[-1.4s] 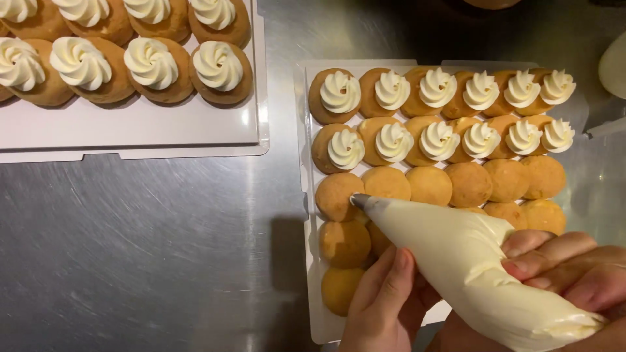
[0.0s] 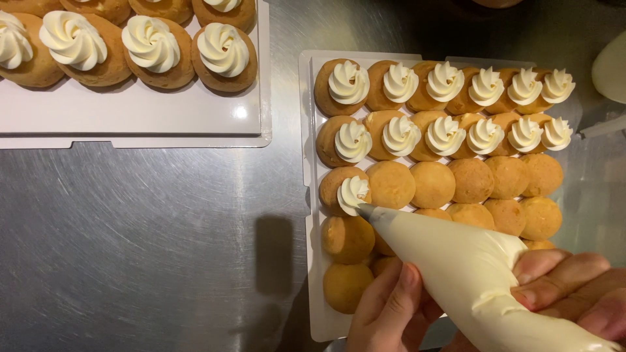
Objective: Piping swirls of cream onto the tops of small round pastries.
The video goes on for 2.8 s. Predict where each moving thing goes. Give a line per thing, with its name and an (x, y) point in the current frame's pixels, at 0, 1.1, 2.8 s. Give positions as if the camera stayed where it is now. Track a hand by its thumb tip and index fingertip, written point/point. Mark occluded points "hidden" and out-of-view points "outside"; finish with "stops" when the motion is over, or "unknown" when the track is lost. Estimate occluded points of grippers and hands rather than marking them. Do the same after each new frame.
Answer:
cream-filled piping bag: (468, 273) (512, 267) (508, 276)
left hand: (402, 267)/(434, 237) (456, 251)/(491, 235) (452, 261)/(482, 236)
right hand: (561, 331)/(565, 332) (588, 261)/(583, 267) (596, 288)/(581, 287)

